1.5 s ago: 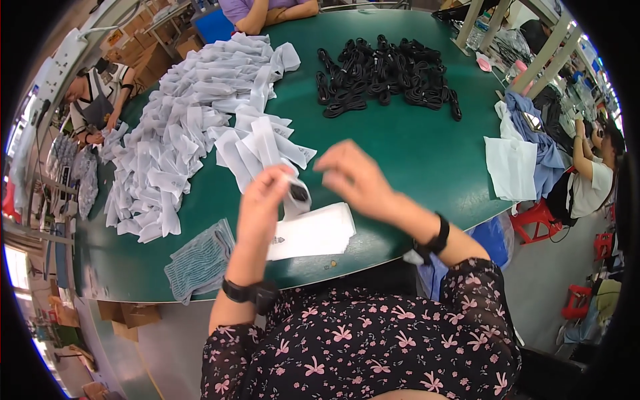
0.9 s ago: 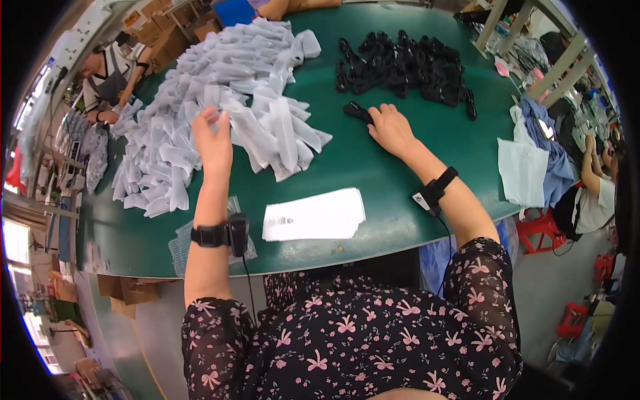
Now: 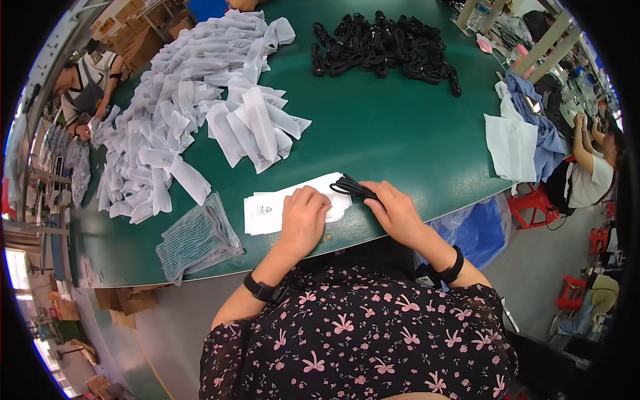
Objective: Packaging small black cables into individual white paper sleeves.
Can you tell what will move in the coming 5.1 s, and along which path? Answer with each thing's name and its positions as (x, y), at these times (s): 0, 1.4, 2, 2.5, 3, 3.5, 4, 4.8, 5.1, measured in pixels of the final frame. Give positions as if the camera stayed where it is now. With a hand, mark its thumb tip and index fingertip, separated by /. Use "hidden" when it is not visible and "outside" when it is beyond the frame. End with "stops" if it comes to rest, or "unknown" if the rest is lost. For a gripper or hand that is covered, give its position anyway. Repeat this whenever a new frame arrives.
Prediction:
coiled black cable: (355, 188) (333, 204) hidden hidden hidden hidden hidden hidden hidden
white paper sleeve: (285, 205) (318, 204) (240, 113) hidden hidden hidden hidden hidden hidden
small heap of filled white sleeves: (256, 125) (256, 125) (256, 125) (245, 107) (226, 110) (219, 119) (222, 118) (217, 119) (223, 115)
pile of black cables: (383, 48) (383, 48) (383, 48) (383, 48) (379, 52) (370, 63) (373, 86) (361, 96) (351, 102)
left hand: (326, 205)/(323, 200) (319, 191)/(316, 190) (221, 117)/(220, 107) (261, 146)/(266, 122) (225, 150)/(228, 125) (223, 159)/(223, 132) (225, 156)/(227, 127) (229, 154)/(229, 125) (234, 153)/(234, 125)
right hand: (368, 200)/(363, 181) (344, 211)/(343, 193) (352, 157)/(350, 140) (376, 100)/(381, 89) (409, 35)/(420, 26) (388, 28)/(394, 27) (375, 66)/(376, 61) (341, 55)/(336, 45) (301, 48)/(301, 37)

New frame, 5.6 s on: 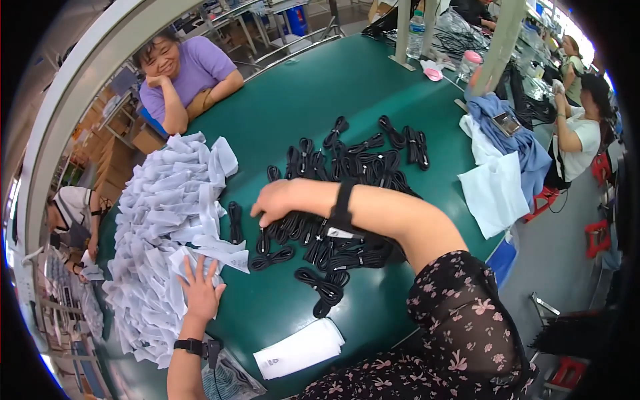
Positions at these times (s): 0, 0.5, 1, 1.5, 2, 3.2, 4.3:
small heap of filled white sleeves: (205, 262) (206, 255) (189, 302) stops
coiled black cable: hidden (408, 146) (409, 162) (343, 320) (349, 332) (332, 342) hidden
white paper sleeve: (298, 349) (298, 349) (289, 349) (288, 342) (288, 349) (306, 347) (209, 308)
coiled black cable: hidden (317, 284) (317, 284) (317, 284) (317, 284) (317, 284) (333, 287)
left hand: (221, 289)/(213, 263) (223, 280)/(215, 254) (321, 340)/(316, 334) (315, 329)/(311, 329) (321, 344)/(321, 345) (306, 341)/(302, 341) (322, 337)/(317, 335)
right hand: (264, 223)/(254, 210) (413, 154)/(412, 138) (418, 168)/(417, 156) (361, 323)/(354, 317) (354, 334)/(346, 325) (340, 344)/(328, 346) (336, 284)/(331, 276)

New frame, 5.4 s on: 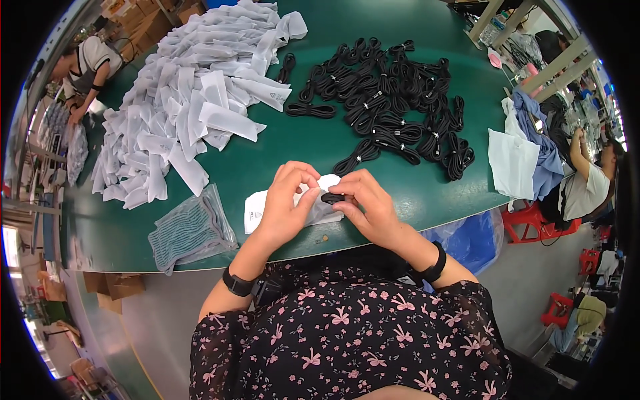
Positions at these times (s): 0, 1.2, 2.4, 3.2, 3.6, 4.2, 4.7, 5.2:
white paper sleeve: (315, 205) (239, 138) stops
coiled black cable: (355, 158) (353, 184) (349, 205) (294, 146) hidden hidden hidden hidden
white paper sleeve: hidden (285, 205) (325, 201) (294, 161) (308, 159) (227, 110) stops
coiled black cable: (310, 110) (310, 110) (310, 110) (310, 110) (310, 110) (312, 123) (362, 192) (348, 204)
white paper sleeve: hidden hidden hidden (297, 205) (297, 205) (281, 205) (283, 204) (288, 203)
left hand: (317, 192)/(312, 189) (325, 203)/(320, 198) (326, 193)/(322, 192) (269, 130)/(281, 127) (261, 130)/(275, 126) (327, 205)/(326, 199) (328, 201)/(325, 197) (323, 201)/(319, 198)
right hand: (336, 205)/(334, 192) (365, 200)/(362, 177) (346, 211)/(342, 196) (375, 160)/(373, 149) (314, 132)/(312, 115) (325, 136)/(326, 125) (370, 206)/(368, 187) (362, 214)/(359, 197)

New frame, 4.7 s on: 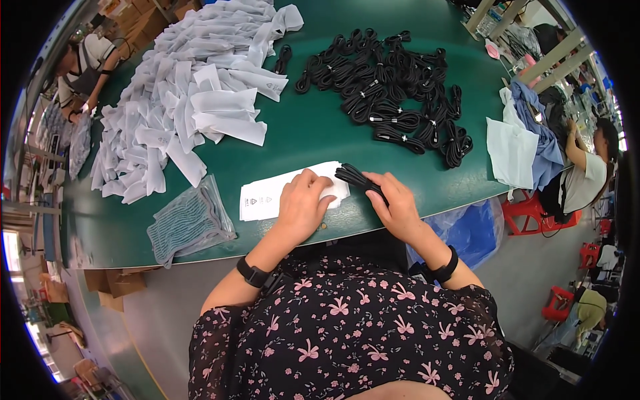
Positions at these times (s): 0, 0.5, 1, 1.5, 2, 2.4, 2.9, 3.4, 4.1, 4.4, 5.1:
coiled black cable: (359, 180) (348, 194) (351, 192) hidden hidden hidden hidden hidden hidden hidden hidden
white paper sleeve: (280, 193) (285, 192) (320, 194) (217, 100) stops
coiled black cable: (399, 139) (399, 139) (399, 139) (388, 133) (384, 140) (354, 160) (341, 189) (340, 185) hidden hidden hidden
white paper sleeve: hidden hidden (255, 177) (255, 177) (258, 163) (271, 170) (289, 170) (318, 184) (260, 145) (268, 101) (268, 101)
coiled black cable: hidden hidden hidden hidden hidden hidden hidden hidden hidden (377, 122) (356, 170)
white paper sleeve: hidden hidden hidden (298, 192) (298, 192) (298, 192) (298, 192) (298, 192) (298, 192) (313, 192) (283, 194)
left hand: (325, 190)/(323, 186) (320, 190)/(317, 187) (319, 180)/(315, 177) (187, 98)/(192, 94) (297, 151)/(293, 145) (304, 171)/(300, 168) (317, 183)/(315, 183) (317, 182)/(316, 178) (228, 127)/(238, 114) (292, 189)/(294, 177) (319, 194)/(317, 189)
right hand: (368, 194)/(365, 175) (360, 202)/(357, 185) (340, 196)/(339, 179) (390, 142)/(392, 126) (391, 152)/(394, 138) (360, 173)/(363, 156) (357, 199)/(353, 183) (342, 192)/(335, 177) (361, 135)/(362, 124) (387, 129)/(390, 125) (374, 180)/(370, 175)

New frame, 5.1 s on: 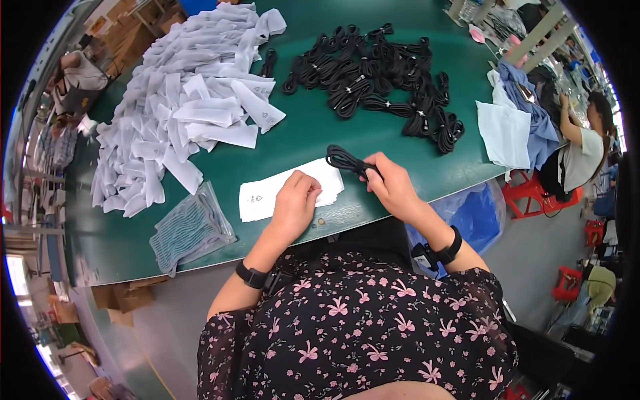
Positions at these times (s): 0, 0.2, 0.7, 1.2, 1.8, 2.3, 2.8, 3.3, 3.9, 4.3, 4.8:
coiled black cable: (351, 163) (346, 175) (352, 199) (323, 173) (295, 144) hidden hidden hidden hidden hidden hidden
white paper sleeve: (280, 192) (279, 191) (288, 167) (309, 181) (294, 175) (265, 128) (248, 112) stops
coiled black cable: (387, 105) (387, 105) (387, 105) (387, 105) (387, 105) (375, 111) (364, 117) (330, 182) (338, 194) (334, 182) (311, 182)
left hand: (317, 189)/(314, 185) (313, 190)/(310, 184) (320, 189)/(319, 187) (304, 164)/(301, 166) (283, 129)/(297, 126) (218, 119)/(227, 113) (309, 189)/(306, 182) (304, 185)/(301, 182) (312, 191)/(310, 189) (308, 181)/(305, 180) (295, 164)/(299, 163)
right hand: (369, 171)/(366, 167) (366, 185)/(364, 176) (350, 197)/(352, 194) (323, 185)/(330, 157) (312, 168)/(301, 145) (351, 108)/(349, 98) (372, 130)/(374, 113) (344, 195)/(341, 179) (338, 201)/(329, 188) (330, 192)/(326, 176) (325, 184)/(321, 171)

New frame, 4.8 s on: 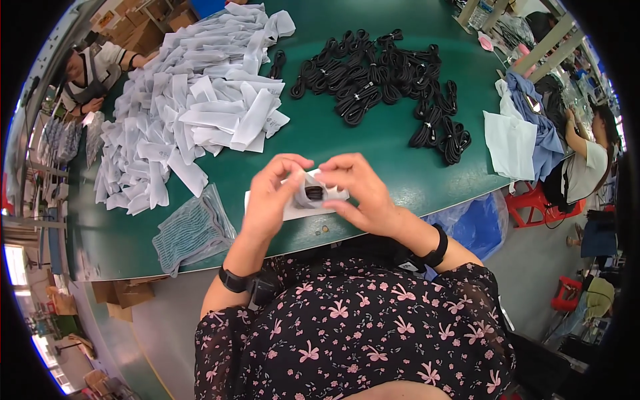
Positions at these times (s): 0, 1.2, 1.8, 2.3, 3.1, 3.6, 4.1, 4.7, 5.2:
white paper sleeve: (305, 194) (239, 119) stops
coiled black cable: hidden (351, 180) (346, 205) (341, 186) hidden hidden hidden hidden hidden
white paper sleeve: hidden (282, 199) (284, 187) (320, 198) (228, 171) stops
coiled black cable: hidden (408, 140) (408, 140) (408, 140) (381, 153) (341, 185) (333, 197) (346, 195) (354, 188)
left hand: (298, 173)/(302, 171) (312, 196)/(311, 193) (318, 197)/(315, 196) (316, 186)/(313, 185) (317, 200)/(313, 194) (310, 196)/(306, 193) (305, 196)/(303, 194) (306, 193)/(303, 193) (309, 193)/(306, 193)
right hand: (327, 194)/(324, 182) (368, 195)/(363, 177) (357, 212)/(349, 198) (337, 194)/(340, 180) (387, 165)/(387, 151) (360, 203)/(352, 183) (354, 207)/(343, 194) (358, 189)/(348, 197) (364, 191)/(358, 179)

